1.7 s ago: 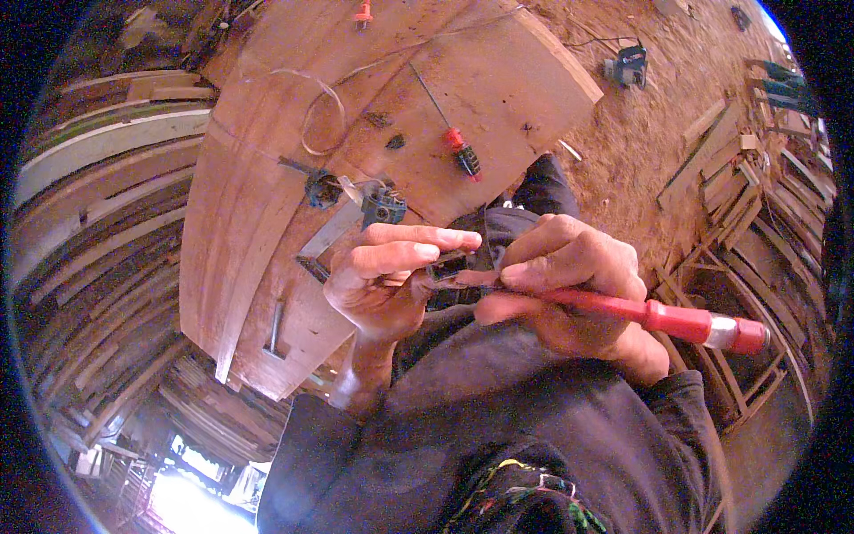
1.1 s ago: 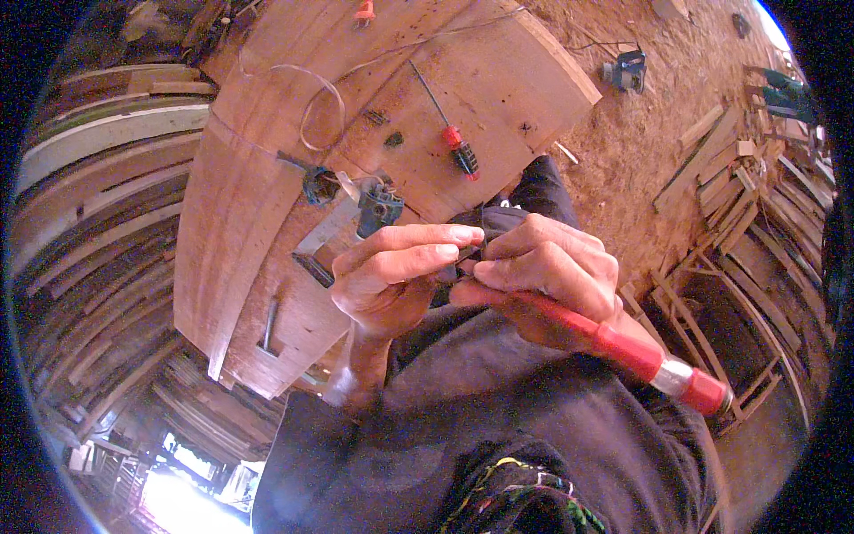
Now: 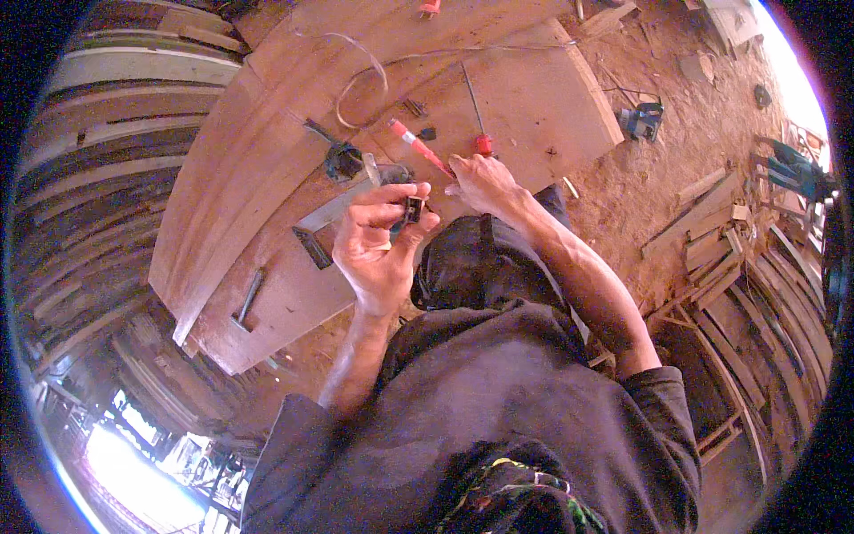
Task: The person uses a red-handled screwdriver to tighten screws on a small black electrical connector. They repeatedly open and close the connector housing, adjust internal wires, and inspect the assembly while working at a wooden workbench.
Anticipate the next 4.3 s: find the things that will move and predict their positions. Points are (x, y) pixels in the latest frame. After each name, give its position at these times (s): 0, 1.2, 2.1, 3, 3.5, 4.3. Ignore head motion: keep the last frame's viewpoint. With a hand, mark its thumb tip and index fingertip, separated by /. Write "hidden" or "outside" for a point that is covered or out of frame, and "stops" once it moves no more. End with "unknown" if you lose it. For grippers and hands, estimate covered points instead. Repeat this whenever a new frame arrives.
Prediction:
red tester screwdriver with clear band: (424, 151) (419, 171) (549, 129) (546, 126) (581, 146) (593, 151)
small black connector housing: (414, 210) (421, 220) (438, 191) (469, 189) (455, 186) (457, 202)
left hand: (431, 216)/(400, 210) (454, 245)/(405, 214) (459, 206)/(435, 171) (483, 194)/(475, 172) (481, 182)/(483, 175) (487, 192)/(491, 191)
right hand: (447, 191)/(462, 173) (457, 201)/(457, 186) (535, 150)/(528, 156) (517, 151)/(521, 151) (509, 188)/(530, 187) (518, 200)/(554, 207)

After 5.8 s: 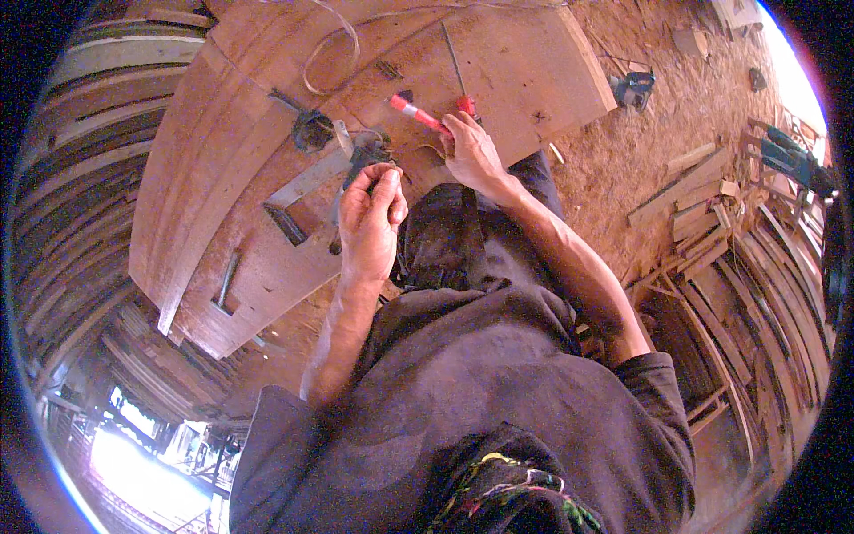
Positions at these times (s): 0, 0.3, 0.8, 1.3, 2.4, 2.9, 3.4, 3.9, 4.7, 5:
red tester screwdriver with clear band: (423, 117) (411, 128) (470, 125) (456, 136) (474, 134) (452, 133) (481, 123) (465, 131) (486, 121) (497, 116)
small black connector housing: hidden hidden (395, 195) (407, 194) (408, 195) (414, 195) (412, 193) stops
tiny metal contact piece: (400, 171) (411, 172) (429, 176) (437, 173) (441, 174) (446, 177) stops
curled strip of sandpaper: (430, 147) (430, 156) (431, 182) hidden hidden hidden (449, 185) hidden hidden (449, 183)
left hand: (394, 173)/(397, 170) (396, 172)/(397, 177) (427, 181)/(417, 183) (437, 182)/(422, 183) (437, 182)/(427, 186) (441, 188)/(430, 190) stops
right hand: (439, 138)/(442, 121) (433, 146)/(435, 127) (443, 173)/(442, 166) (448, 177)/(445, 170) (453, 182)/(453, 169) (454, 181)/(458, 175) (464, 171)/(463, 167) (458, 176)/(461, 171) (457, 172)/(464, 172) (461, 171)/(473, 174)

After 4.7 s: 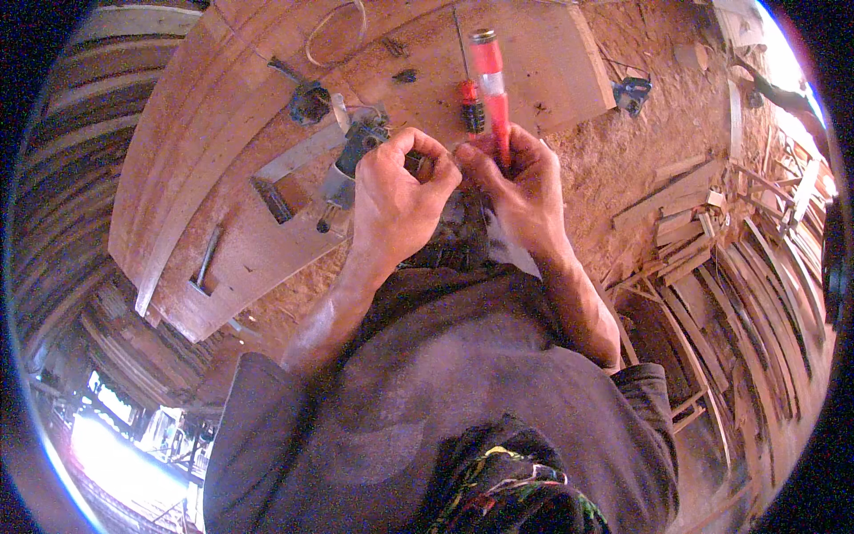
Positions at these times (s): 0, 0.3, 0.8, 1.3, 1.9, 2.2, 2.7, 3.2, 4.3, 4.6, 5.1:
red tester screwdriver with clear band: (496, 101) (508, 97) (495, 100) (570, 65) (528, 63) (588, 100) (629, 190) (654, 189) (667, 234) (668, 229) (660, 223)
small black connector housing: (416, 163) (414, 161) (416, 160) (408, 157) (436, 171) (453, 180) (489, 199) (488, 163) (537, 201) (537, 199) (526, 200)
tiny metal contact piece: (456, 155) (457, 154) (458, 152) (450, 146) (516, 177) (540, 185) (536, 179) hidden (586, 202) (590, 203) (577, 212)
curled strip of sandpaper: hidden (461, 154) hidden hidden (497, 85) (503, 97) stops
left hand: (450, 163)/(436, 165) (450, 159)/(437, 162) (452, 160)/(436, 163) (446, 152)/(434, 161) (492, 181)/(498, 175) (507, 192)/(524, 186) (521, 187)/(524, 178) (505, 189)/(513, 156) (534, 217)/(528, 178) (538, 219)/(529, 176) (531, 233)/(516, 181)
right hand: (463, 149)/(469, 150) (467, 148)/(479, 153) (468, 150)/(483, 153) (531, 91)/(532, 97) (510, 78)/(514, 86) (559, 99)/(546, 110) (535, 188)/(540, 175) (575, 169)/(575, 164) (586, 222)/(595, 213) (588, 217)/(596, 210) (582, 219)/(585, 212)

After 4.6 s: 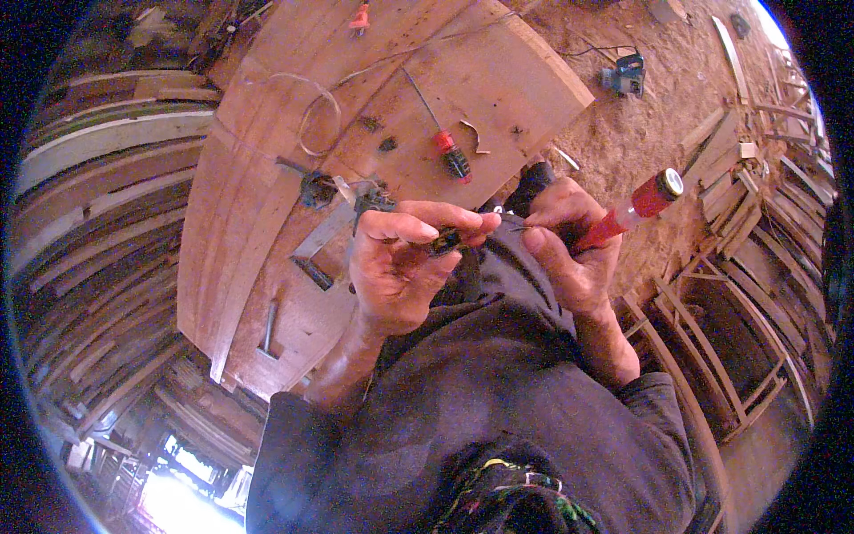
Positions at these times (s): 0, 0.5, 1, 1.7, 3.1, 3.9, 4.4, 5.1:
red tester screwdriver with clear band: (618, 220) (606, 217) (579, 227) (581, 225) (621, 221) (590, 231) (543, 258) (632, 210)
small black connector housing: (444, 242) (449, 243) (450, 247) (452, 249) (471, 225) (478, 230) (476, 231) (457, 238)
tiny metal contact piece: (520, 224) (510, 236) (482, 244) (486, 237) (522, 229) (492, 236) (497, 229) (507, 218)
left hand: (454, 257)/(427, 227) (466, 268)/(430, 231) (465, 265)/(442, 220) (466, 263)/(443, 225) (487, 250)/(466, 201) (479, 240)/(472, 206) (477, 247)/(472, 212) (469, 265)/(449, 217)
right hand: (521, 238)/(531, 228) (515, 242)/(521, 233) (492, 252)/(499, 242) (494, 247)/(500, 235) (523, 233)/(536, 228) (500, 250)/(511, 230) (501, 260)/(504, 229) (520, 227)/(528, 218)

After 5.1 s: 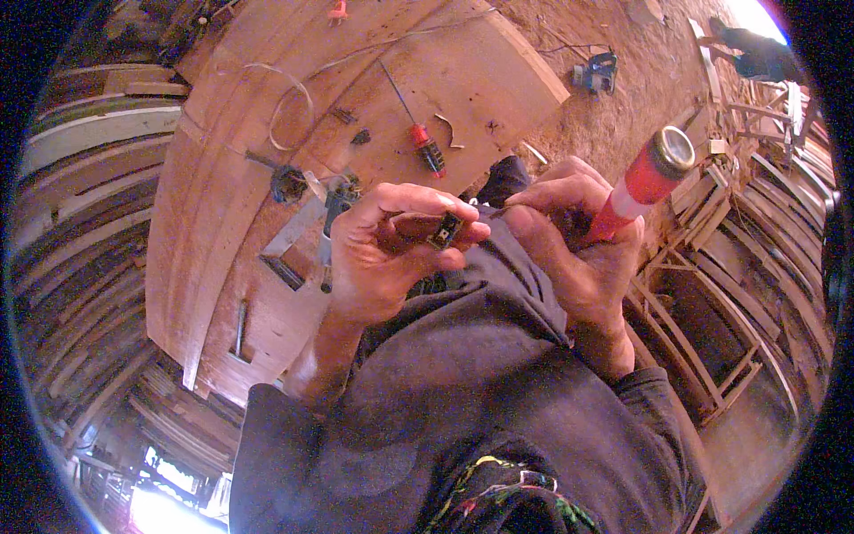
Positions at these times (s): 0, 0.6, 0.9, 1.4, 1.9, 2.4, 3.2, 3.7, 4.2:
red tester screwdriver with clear band: (624, 203) (627, 206) (623, 203) (593, 177) (612, 209) (595, 223) (527, 249) (474, 240) (461, 216)
small black connector housing: (447, 230) (452, 231) (452, 235) (458, 232) (469, 234) (473, 233) (466, 225) (465, 205) hidden
tiny metal contact piece: (499, 210) (503, 213) (496, 220) (487, 225) (486, 229) hidden hidden hidden hidden
left hand: (458, 258)/(439, 209) (461, 252)/(448, 208) (462, 254)/(448, 209) (471, 255)/(456, 208) (471, 253)/(470, 210) (475, 249)/(478, 209) (471, 243)/(471, 206) (452, 223)/(459, 194) (468, 217)/(460, 189)
right hand: (512, 218)/(521, 209) (507, 223)/(524, 216) (504, 227)/(520, 221) (499, 217)/(506, 220) (490, 243)/(508, 230) (494, 246)/(504, 231) (487, 258)/(497, 228) (494, 241)/(486, 209) (494, 227)/(487, 196)

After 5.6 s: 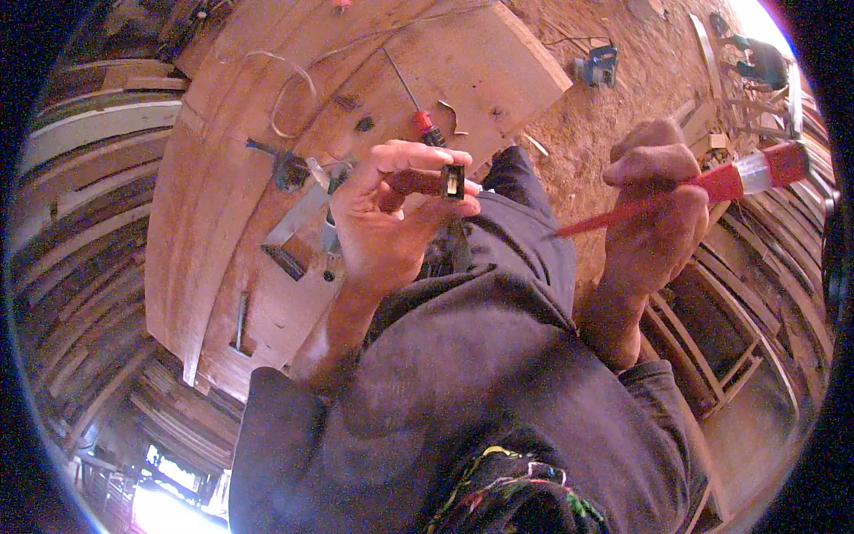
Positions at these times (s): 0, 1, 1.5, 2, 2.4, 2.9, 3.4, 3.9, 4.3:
red tester screwdriver with clear band: (681, 196) (615, 253) (614, 269) (625, 282) (636, 248) (650, 243) (656, 254) (640, 269) (617, 295)
small black connector housing: (452, 182) (461, 180) (454, 185) (457, 191) (466, 196) (469, 196) (472, 194) (463, 180) (466, 176)
left hand: (469, 201)/(439, 156) (470, 195)/(454, 154) (464, 206)/(446, 159) (465, 207)/(453, 164) (479, 223)/(464, 168) (483, 227)/(465, 169) (485, 223)/(465, 166) (479, 194)/(447, 153) (484, 190)/(443, 156)
right hand: (691, 201)/(614, 168) (551, 250)/(564, 215) (520, 251)/(547, 216) (521, 249)/(547, 218) (529, 223)/(552, 208) (553, 223)/(569, 207) (556, 230)/(584, 205) (528, 257)/(571, 205) (510, 276)/(563, 223)

